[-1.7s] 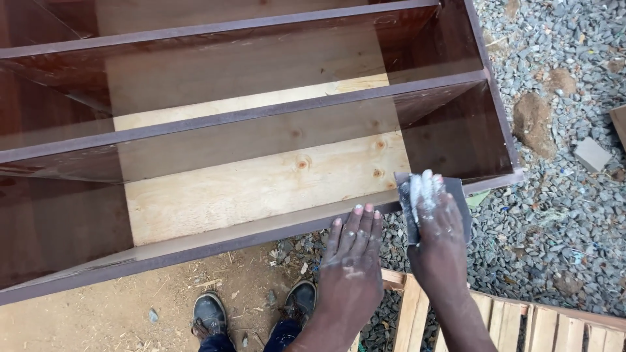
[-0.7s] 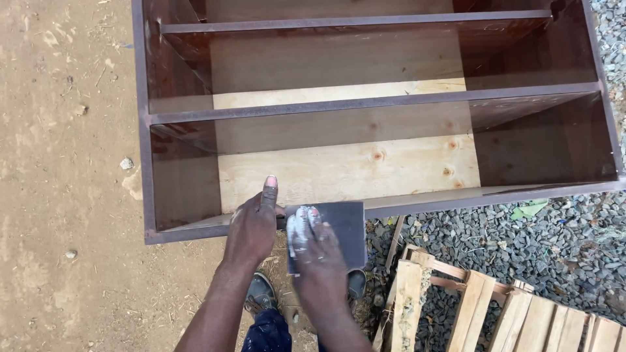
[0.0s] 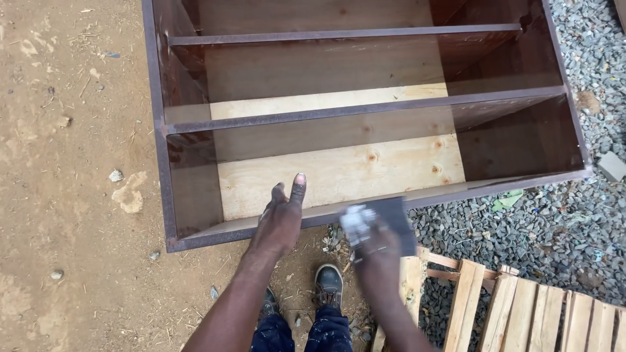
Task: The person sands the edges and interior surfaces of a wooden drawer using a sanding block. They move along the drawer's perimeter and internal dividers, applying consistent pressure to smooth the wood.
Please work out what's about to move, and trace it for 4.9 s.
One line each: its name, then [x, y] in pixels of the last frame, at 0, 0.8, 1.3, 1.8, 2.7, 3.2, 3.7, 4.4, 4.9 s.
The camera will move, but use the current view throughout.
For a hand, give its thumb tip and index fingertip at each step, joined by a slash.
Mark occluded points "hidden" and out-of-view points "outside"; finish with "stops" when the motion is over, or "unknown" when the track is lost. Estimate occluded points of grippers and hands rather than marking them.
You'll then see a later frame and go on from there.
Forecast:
dark grey sandpaper sheet: [379, 229] [339, 242] [439, 217] [445, 197] [251, 213] [232, 222] [276, 213] [268, 210] [246, 199]
left hand: [297, 178]/[280, 182] [306, 171]/[286, 178] [307, 178]/[282, 175] [351, 234]/[332, 197] [204, 242]/[200, 243] [171, 249]/[163, 241] [172, 249]/[164, 243] [171, 249]/[165, 246] [168, 247]/[164, 239]
right hand: [349, 230]/[347, 219] [300, 266]/[302, 251] [412, 239]/[408, 217] [444, 214]/[428, 177] [243, 234]/[235, 210] [222, 239]/[221, 229] [270, 227]/[259, 221] [263, 223]/[254, 219] [243, 212]/[236, 204]

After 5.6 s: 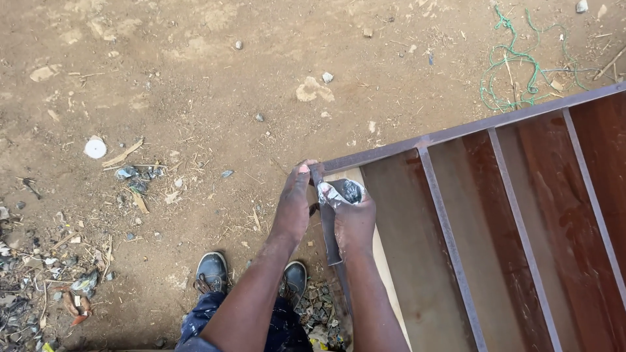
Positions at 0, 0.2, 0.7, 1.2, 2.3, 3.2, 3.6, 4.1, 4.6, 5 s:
dark grey sandpaper sheet: [339, 198] [350, 246] [336, 193] [354, 254] [344, 283] [305, 208] [318, 271] [327, 246] [329, 174] [328, 174]
left hand: [304, 168]/[306, 164] [301, 166]/[310, 167] [307, 163]/[315, 169] [309, 167]/[317, 170] [315, 153]/[320, 161] [310, 123]/[320, 165] [318, 146]/[318, 155] [320, 160]/[320, 158] [306, 146]/[323, 157] [313, 144]/[325, 155]
right hand: [320, 191]/[336, 185] [331, 237]/[342, 237] [315, 190]/[329, 184] [341, 253]/[352, 243] [330, 262]/[332, 258] [270, 197]/[292, 178] [297, 244]/[320, 244] [322, 262]/[346, 244] [319, 183]/[327, 178] [318, 182]/[332, 177]

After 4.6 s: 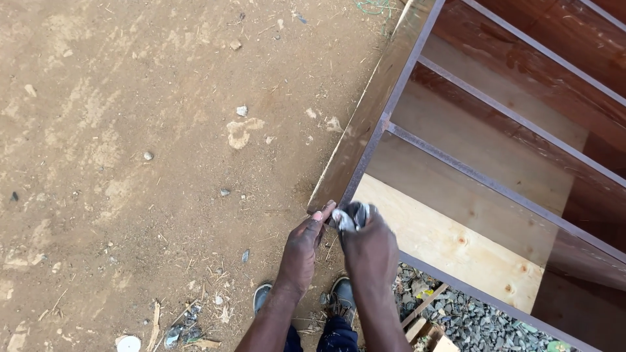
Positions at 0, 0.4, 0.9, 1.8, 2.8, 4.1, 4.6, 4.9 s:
dark grey sandpaper sheet: [354, 218] [354, 220] [358, 229] [352, 208] [352, 246] [330, 245] [336, 245] [345, 251]
left hand: [319, 217]/[333, 206] [326, 215]/[335, 206] [330, 218]/[335, 205] [325, 216]/[331, 209] [317, 196]/[325, 208] [354, 191]/[333, 216] [356, 202]/[337, 208] [351, 208]/[336, 208]
right hand: [356, 234]/[355, 222] [355, 234]/[358, 218] [358, 232]/[355, 229] [352, 224]/[349, 216] [335, 269]/[333, 235] [340, 246]/[350, 245] [330, 240]/[340, 245] [330, 236]/[337, 242]

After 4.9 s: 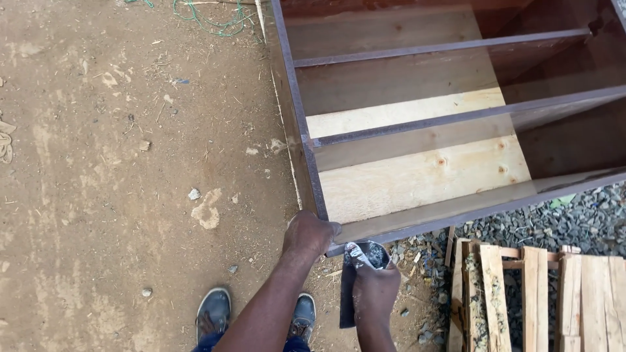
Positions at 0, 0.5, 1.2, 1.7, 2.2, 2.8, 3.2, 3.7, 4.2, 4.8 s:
dark grey sandpaper sheet: [361, 266] [355, 274] [332, 272] [339, 273] [339, 270] [333, 274] [336, 275] [354, 270] [336, 273] [352, 271]
right hand: [341, 265]/[349, 262] [348, 265]/[359, 271] [321, 258]/[326, 258] [339, 268]/[351, 270] [331, 259]/[335, 256] [322, 264]/[329, 263] [326, 257]/[333, 256] [348, 262]/[360, 267] [322, 270]/[329, 270] [351, 265]/[363, 262]

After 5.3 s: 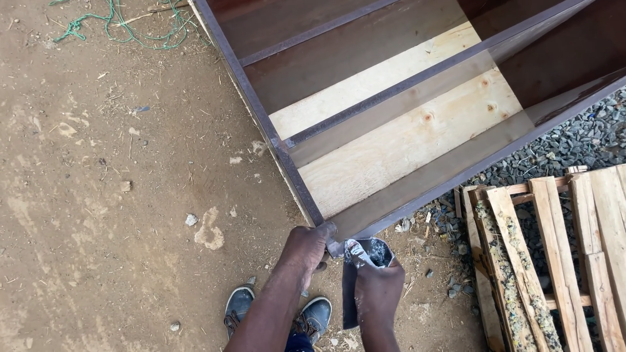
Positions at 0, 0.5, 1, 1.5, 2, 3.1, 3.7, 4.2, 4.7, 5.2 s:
dark grey sandpaper sheet: [364, 260] [352, 255] [364, 273] [338, 271] [295, 207] [314, 245] [356, 231] [363, 265] [341, 288] [368, 265]
left hand: [334, 230]/[334, 241] [335, 226]/[329, 244] [339, 242]/[329, 234] [269, 189]/[294, 196] [225, 153]/[286, 173] [314, 158]/[315, 161] [318, 176]/[319, 175] [321, 240]/[339, 226] [330, 242]/[336, 240] [316, 236]/[338, 234]
right hand: [344, 256]/[357, 255] [344, 263]/[357, 263] [365, 266]/[375, 268] [299, 299]/[324, 250] [260, 237]/[293, 203] [283, 252]/[308, 240] [343, 258]/[373, 233] [346, 262]/[353, 262] [328, 273]/[333, 274] [347, 256]/[358, 259]

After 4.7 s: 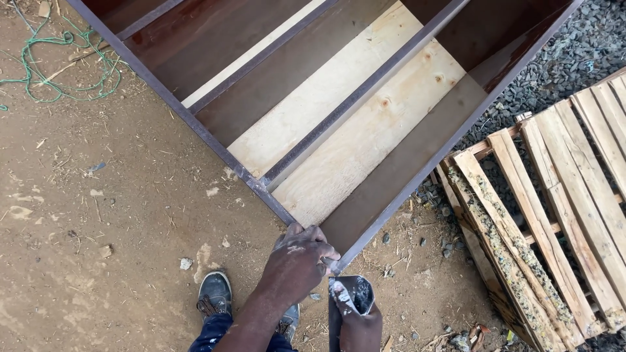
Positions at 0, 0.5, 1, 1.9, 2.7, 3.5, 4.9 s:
dark grey sandpaper sheet: [349, 298] [368, 270] [356, 281] [353, 275] [345, 281] [342, 286] [355, 275]
left hand: [329, 262]/[334, 258] [315, 260]/[334, 252] [324, 262]/[334, 256] [321, 243]/[325, 255] [327, 246]/[330, 266] [327, 246]/[330, 268] [316, 251]/[320, 253]
right hand: [334, 289]/[339, 287] [348, 268]/[358, 266] [350, 278]/[357, 272] [344, 280]/[348, 287] [335, 274]/[332, 277] [333, 274]/[331, 276] [348, 284]/[354, 283]

